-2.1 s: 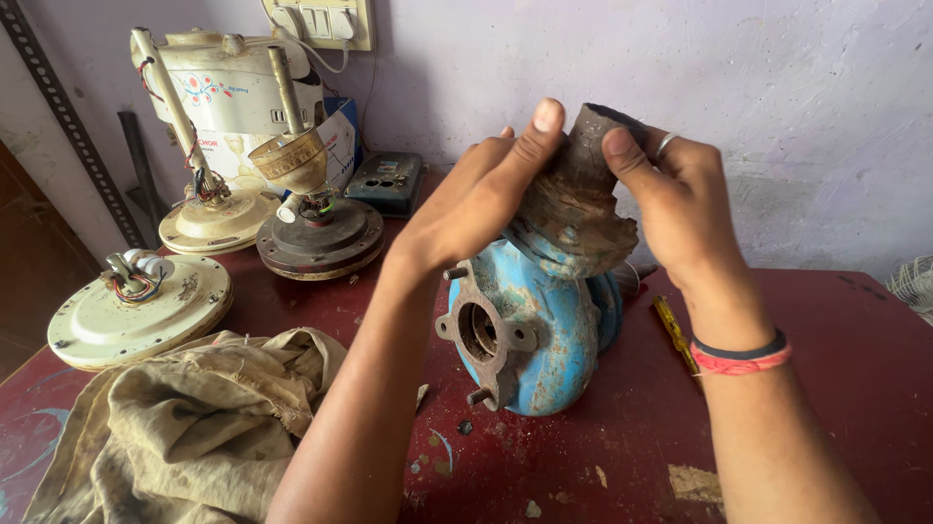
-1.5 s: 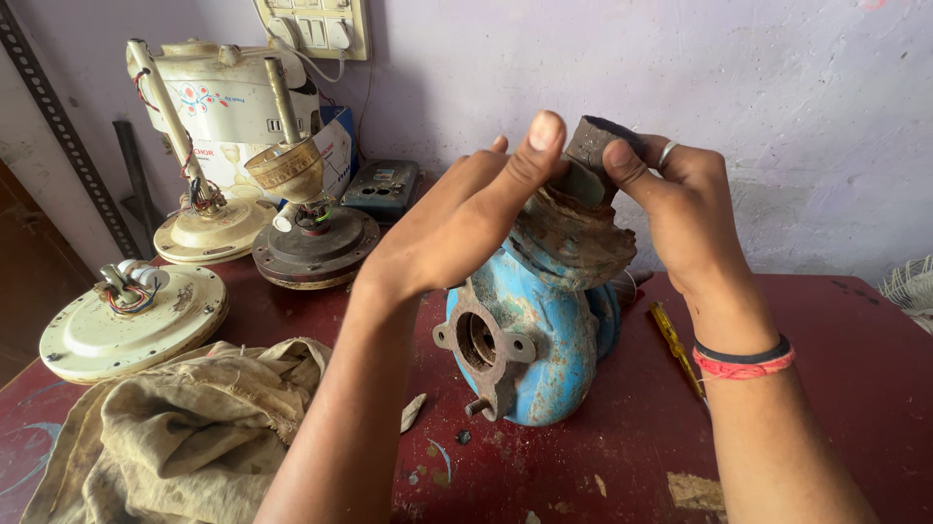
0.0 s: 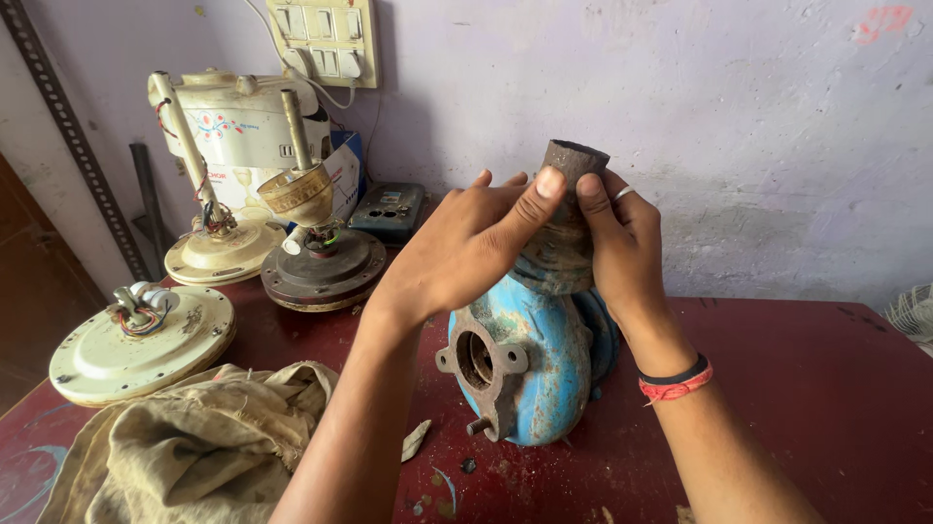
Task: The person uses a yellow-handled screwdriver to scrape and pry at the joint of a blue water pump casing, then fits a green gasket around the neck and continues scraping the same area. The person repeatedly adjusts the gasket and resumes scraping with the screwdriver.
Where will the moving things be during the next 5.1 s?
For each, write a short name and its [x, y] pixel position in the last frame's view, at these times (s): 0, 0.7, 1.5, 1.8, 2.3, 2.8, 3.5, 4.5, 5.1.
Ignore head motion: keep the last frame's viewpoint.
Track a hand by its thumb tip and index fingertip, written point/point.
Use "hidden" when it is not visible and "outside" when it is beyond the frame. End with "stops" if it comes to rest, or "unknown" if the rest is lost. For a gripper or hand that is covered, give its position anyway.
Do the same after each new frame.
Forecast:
green gasket strip: [569, 204] [554, 204] [551, 198] [552, 202] [552, 202] [548, 198] [550, 219] [543, 205] [531, 199]
left hand: [557, 174]/[550, 209] [555, 203]/[525, 177] [568, 213]/[511, 157] [565, 203]/[516, 156] [567, 208]/[519, 151] [566, 217]/[510, 159] [530, 204]/[524, 159] [531, 184]/[527, 155] [529, 192]/[520, 157]
right hand: [592, 176]/[562, 175] [573, 183]/[564, 180] [587, 183]/[570, 186] [588, 186]/[571, 183] [585, 186]/[570, 180] [587, 190]/[572, 188] [567, 201]/[566, 206] [550, 212]/[558, 188] [551, 209]/[554, 189]

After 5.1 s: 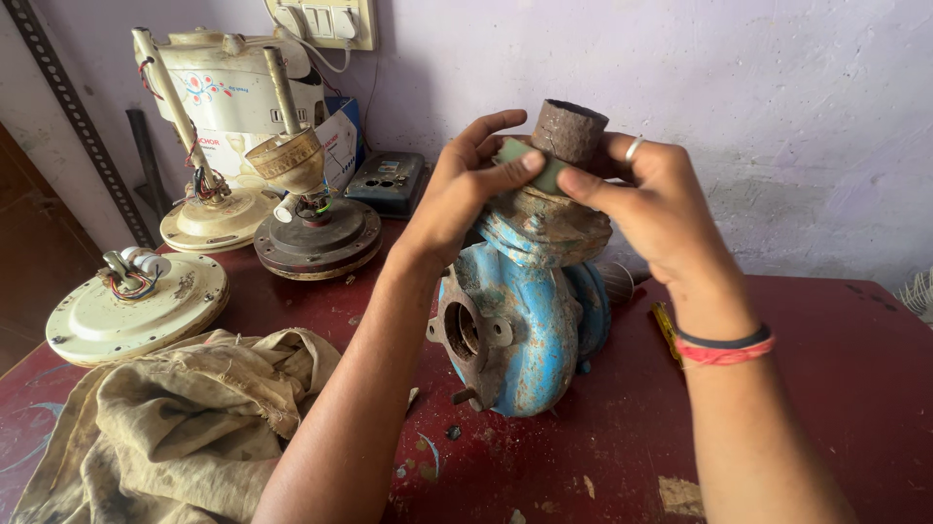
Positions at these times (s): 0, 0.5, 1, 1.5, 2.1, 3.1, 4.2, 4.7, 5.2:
green gasket strip: [534, 164] [545, 173] [533, 165] [532, 191] [520, 179] [523, 197] [516, 186] [531, 194] [528, 183]
left hand: [531, 157]/[523, 120] [533, 154]/[529, 117] [524, 152]/[540, 111] [521, 169]/[537, 113] [511, 148]/[524, 114] [498, 136]/[518, 121] [502, 136]/[527, 124] [519, 141]/[537, 120] [515, 137]/[515, 111]
right hand: [553, 174]/[558, 153] [551, 181]/[557, 154] [547, 185]/[564, 157] [548, 206]/[553, 163] [536, 203]/[555, 170] [541, 204]/[553, 164] [539, 197]/[561, 171] [546, 193]/[557, 162] [551, 194]/[561, 179]

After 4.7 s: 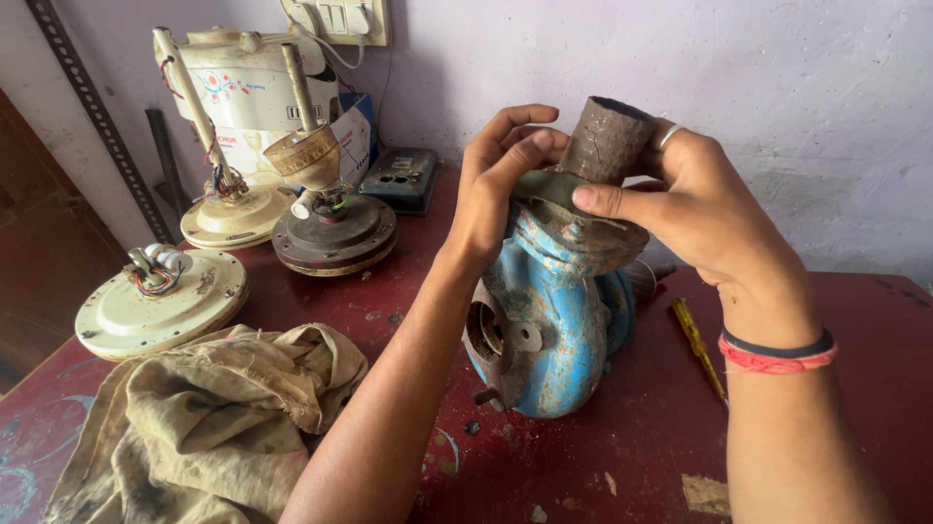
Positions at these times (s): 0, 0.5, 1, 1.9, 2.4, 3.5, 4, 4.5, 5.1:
green gasket strip: [551, 188] [548, 177] [552, 159] [566, 156] [591, 182] [591, 176] [594, 173] [585, 180] [598, 183]
left hand: [539, 134]/[557, 112] [535, 130]/[534, 103] [544, 141]/[544, 136] [574, 177]/[578, 187] [581, 148]/[574, 155] [558, 116]/[522, 96] [542, 109]/[562, 92] [569, 100]/[571, 144] [568, 142]/[556, 203]
right hand: [568, 187]/[579, 155] [572, 188]/[583, 172] [560, 174]/[578, 164] [665, 130]/[606, 106] [692, 128]/[622, 102] [698, 130]/[629, 103] [697, 140]/[634, 101] [707, 142]/[627, 106] [686, 140]/[638, 104]

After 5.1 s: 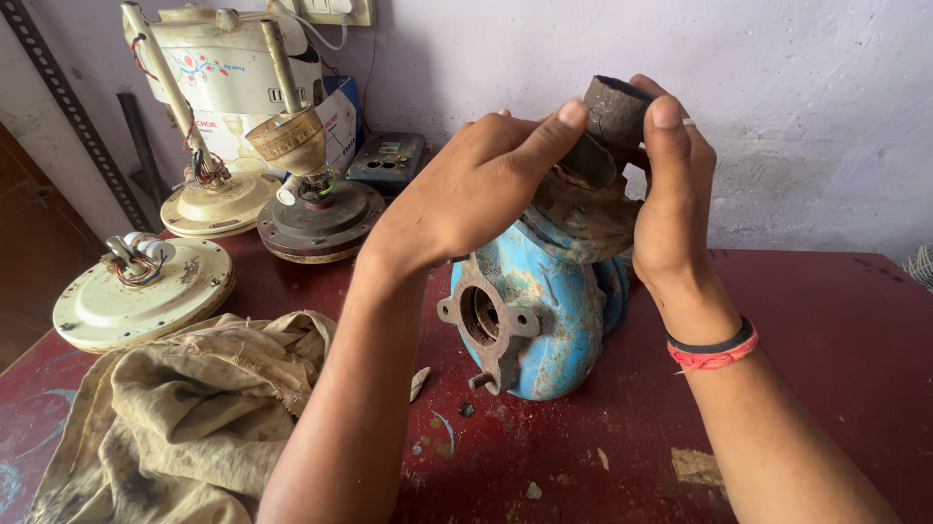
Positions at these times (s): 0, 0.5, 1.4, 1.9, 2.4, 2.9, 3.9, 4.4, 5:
green gasket strip: [589, 160] [576, 153] [584, 147] [581, 150] [586, 147] [580, 152] [568, 163] [560, 144] [580, 151]
left hand: [560, 118]/[549, 182] [577, 95]/[591, 131] [548, 78]/[520, 55] [535, 77]/[533, 64] [587, 77]/[531, 73] [586, 82]/[523, 82] [538, 74]/[534, 57] [545, 57]/[542, 69] [560, 96]/[541, 86]
right hand: [675, 113]/[628, 81] [607, 142]/[600, 95] [642, 128]/[624, 86] [643, 129]/[624, 88] [649, 130]/[626, 88] [653, 125]/[623, 86] [601, 134]/[577, 96] [568, 147]/[583, 113] [567, 149]/[581, 119]

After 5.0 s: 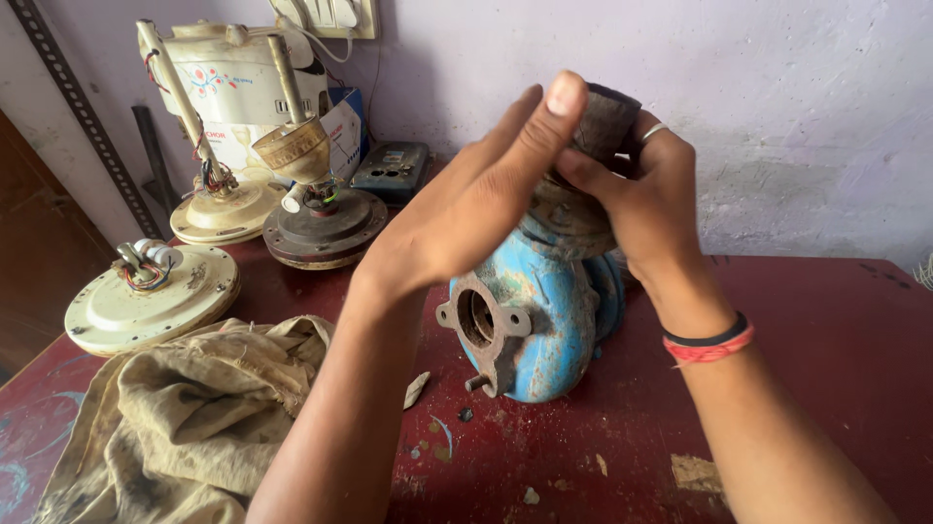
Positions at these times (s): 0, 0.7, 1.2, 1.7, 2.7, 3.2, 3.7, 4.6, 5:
green gasket strip: [574, 154] [566, 147] [562, 158] [578, 177] hidden hidden [563, 152] [443, 421] [443, 421]
left hand: [550, 101]/[535, 89] [547, 105]/[527, 86] [548, 117]/[517, 94] [576, 127]/[529, 92] [593, 112]/[546, 85] [592, 105]/[550, 76] [580, 159]/[546, 69] [489, 221]/[457, 134] [593, 239]/[566, 103]
right hand: [562, 153]/[576, 123] [565, 158]/[577, 126] [575, 166]/[579, 124] [584, 171]/[587, 126] [580, 170]/[593, 134] [578, 163]/[590, 131] [586, 166]/[587, 135] [590, 164]/[592, 135] [590, 155]/[588, 141]

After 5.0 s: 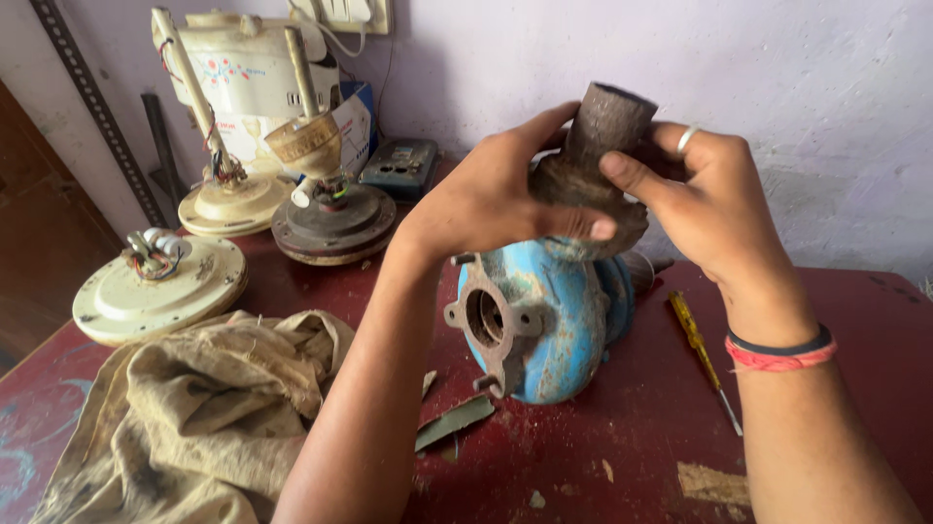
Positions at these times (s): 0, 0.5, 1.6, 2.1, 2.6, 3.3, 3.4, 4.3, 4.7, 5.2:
yellow-handled screwdriver: [703, 358] [703, 358] [703, 358] [703, 358] [703, 358] [703, 358] [709, 359] outside [932, 196] outside
left hand: [613, 244]/[589, 107] [561, 264]/[553, 144] [561, 259]/[552, 148] [559, 260]/[554, 152] [574, 271]/[551, 140] [571, 260]/[547, 136] [573, 260]/[547, 131] [570, 252]/[554, 137] [571, 252]/[554, 136] [555, 197]/[559, 154]
right hand: [611, 160]/[608, 145] [648, 166]/[649, 152] [645, 167]/[646, 153] [647, 169]/[645, 154] [644, 167]/[642, 150] [713, 338]/[739, 339] [702, 347]/[725, 347] [894, 175]/[905, 159] [740, 206]/[731, 203] [713, 224]/[712, 225]

